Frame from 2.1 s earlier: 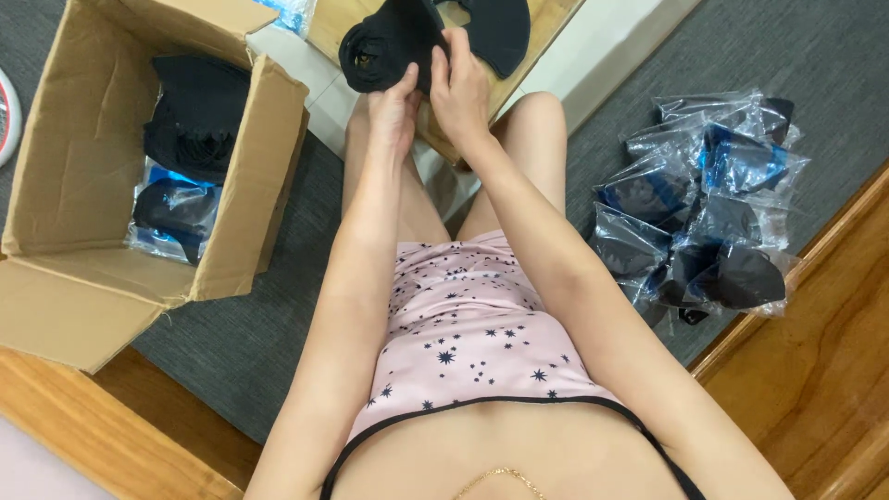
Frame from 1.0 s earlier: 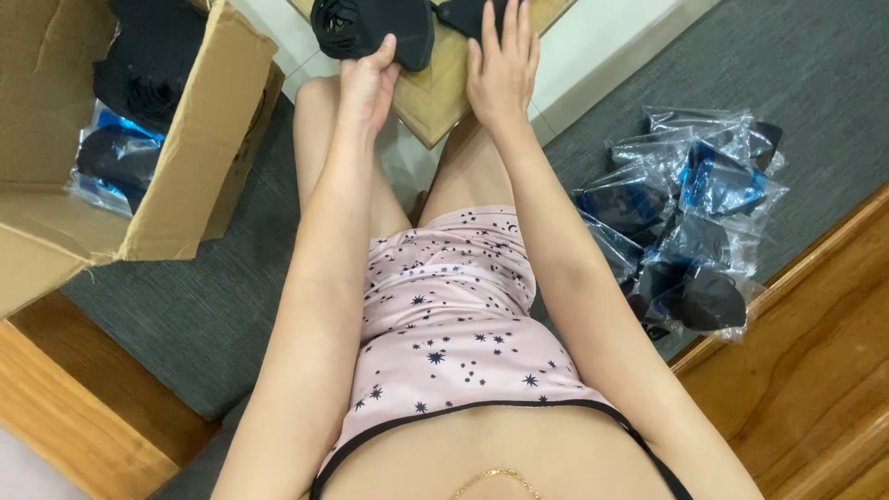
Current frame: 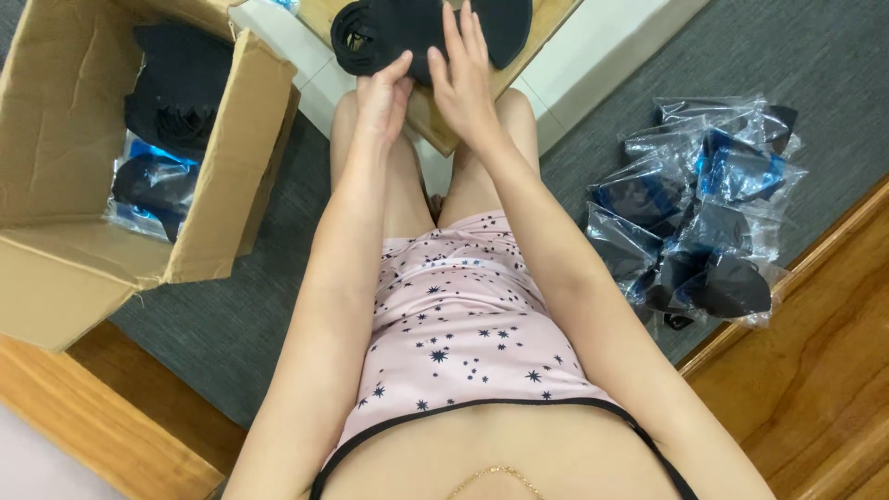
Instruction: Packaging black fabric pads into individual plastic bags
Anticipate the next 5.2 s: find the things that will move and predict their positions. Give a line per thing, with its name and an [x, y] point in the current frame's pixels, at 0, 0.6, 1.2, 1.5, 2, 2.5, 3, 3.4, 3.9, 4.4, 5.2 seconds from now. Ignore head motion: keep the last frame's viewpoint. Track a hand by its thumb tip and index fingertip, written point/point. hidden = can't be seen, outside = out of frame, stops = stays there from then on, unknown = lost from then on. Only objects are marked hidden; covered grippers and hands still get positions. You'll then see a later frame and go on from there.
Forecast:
black fabric mask: hidden [407, 6] outside outside outside outside outside outside hidden hidden hidden
black fabric mask: hidden hidden hidden hidden hidden hidden [409, 0] outside outside [493, 6] outside
right hand: [435, 55]/[448, 8] [441, 35]/[443, 20] [519, 23]/[527, 6] [517, 28]/[536, 2] [502, 35]/[511, 2] [488, 21]/outside [425, 46]/[428, 1] [433, 33]/[437, 13] [516, 8]/outside [508, 32]/outside [483, 27]/outside

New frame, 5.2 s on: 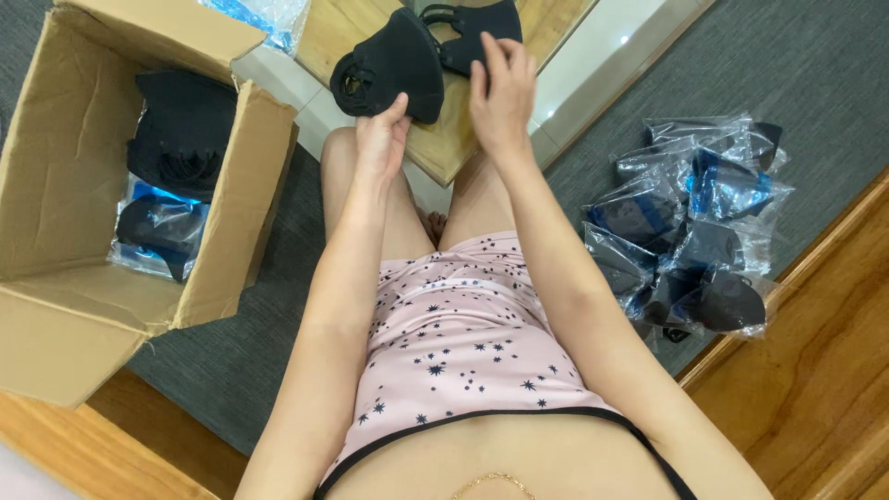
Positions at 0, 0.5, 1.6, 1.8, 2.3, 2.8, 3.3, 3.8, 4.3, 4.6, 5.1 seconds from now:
black fabric mask: hidden [406, 49] [484, 39] [486, 38] [486, 41] [486, 41] [486, 41] [486, 41] hidden hidden hidden
black fabric mask: hidden hidden hidden hidden hidden hidden hidden [396, 50] [481, 37] [480, 42] [486, 48]
right hand: [476, 62]/[483, 32] [426, 92]/[433, 62] [508, 57]/[515, 48] [501, 63]/[528, 30] [471, 78]/[492, 38] [469, 74]/[491, 34] [421, 94]/[438, 44] [431, 76]/[432, 61] [505, 54]/[508, 46] [492, 63]/[518, 23] [464, 67]/[471, 35]

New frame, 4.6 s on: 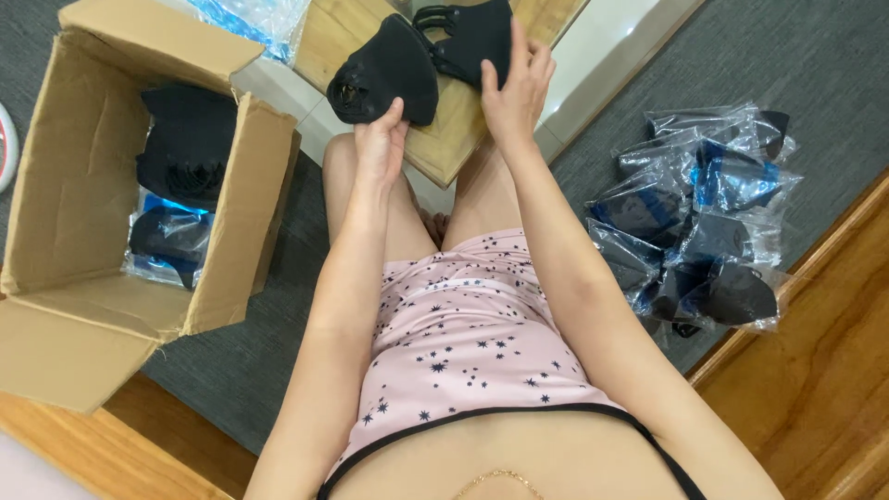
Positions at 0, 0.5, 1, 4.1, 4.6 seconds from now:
stack of black fabric masks: [383, 78] [383, 76] [379, 73] [388, 101] [390, 98]
left hand: [397, 102]/[387, 82] [397, 101]/[390, 83] [397, 101]/[391, 86] [406, 124]/[382, 100] [409, 118]/[385, 94]
right hand: [489, 62]/[512, 21] [460, 68]/[466, 36] [416, 99]/[426, 54] unknown

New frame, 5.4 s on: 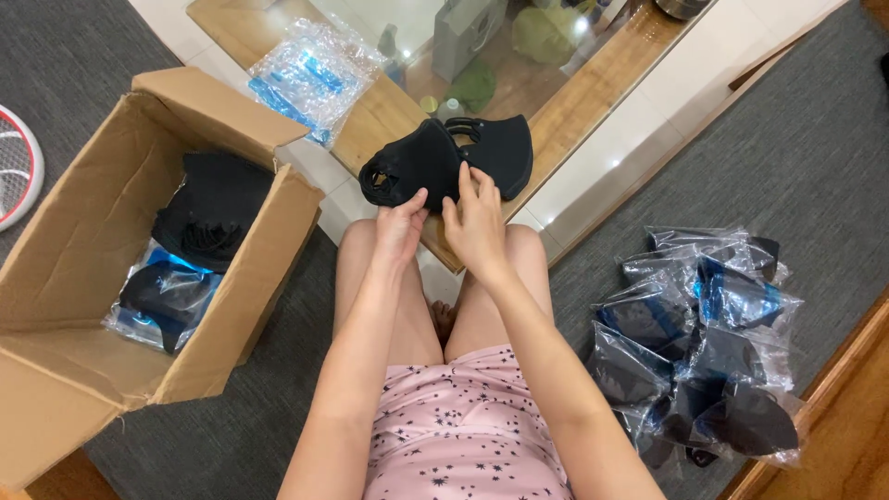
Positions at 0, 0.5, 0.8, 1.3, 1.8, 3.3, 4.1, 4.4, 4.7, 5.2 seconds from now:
black fabric mask: hidden [434, 154] [436, 150] [497, 148] [493, 147] [495, 153] hidden hidden hidden hidden
black fabric mask: hidden hidden hidden hidden hidden [426, 165] [494, 148] [493, 151] [496, 144] [496, 144]
right hand: [448, 198]/[462, 161] [444, 182]/[450, 173] [468, 158]/[470, 150] [517, 163]/[534, 151] [496, 171]/[509, 151] [450, 183]/[451, 176] [508, 168]/[520, 149] [506, 167]/[519, 146] [463, 174]/[465, 151] [439, 188]/[441, 169]

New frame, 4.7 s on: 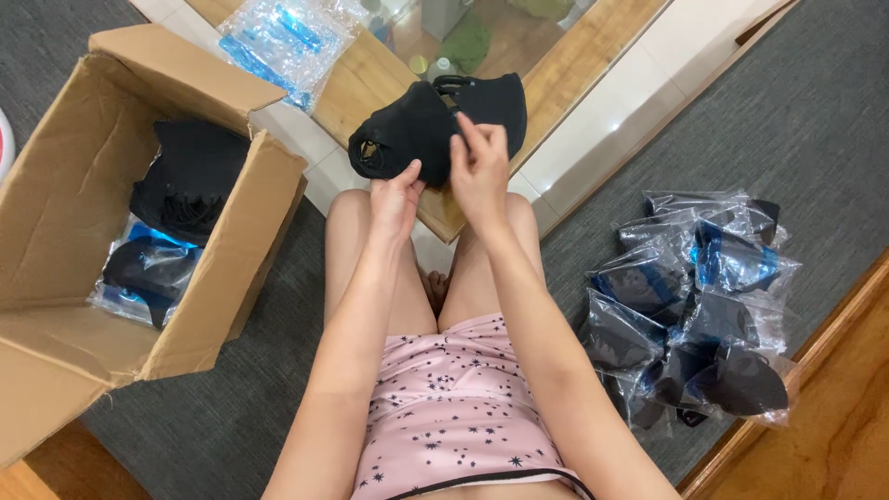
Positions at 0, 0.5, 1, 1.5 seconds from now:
black fabric mask: hidden [419, 118] [463, 87] [490, 106]
right hand: [456, 139]/[458, 112] [431, 154]/[432, 133] [480, 115]/[486, 106] [502, 125]/[512, 107]

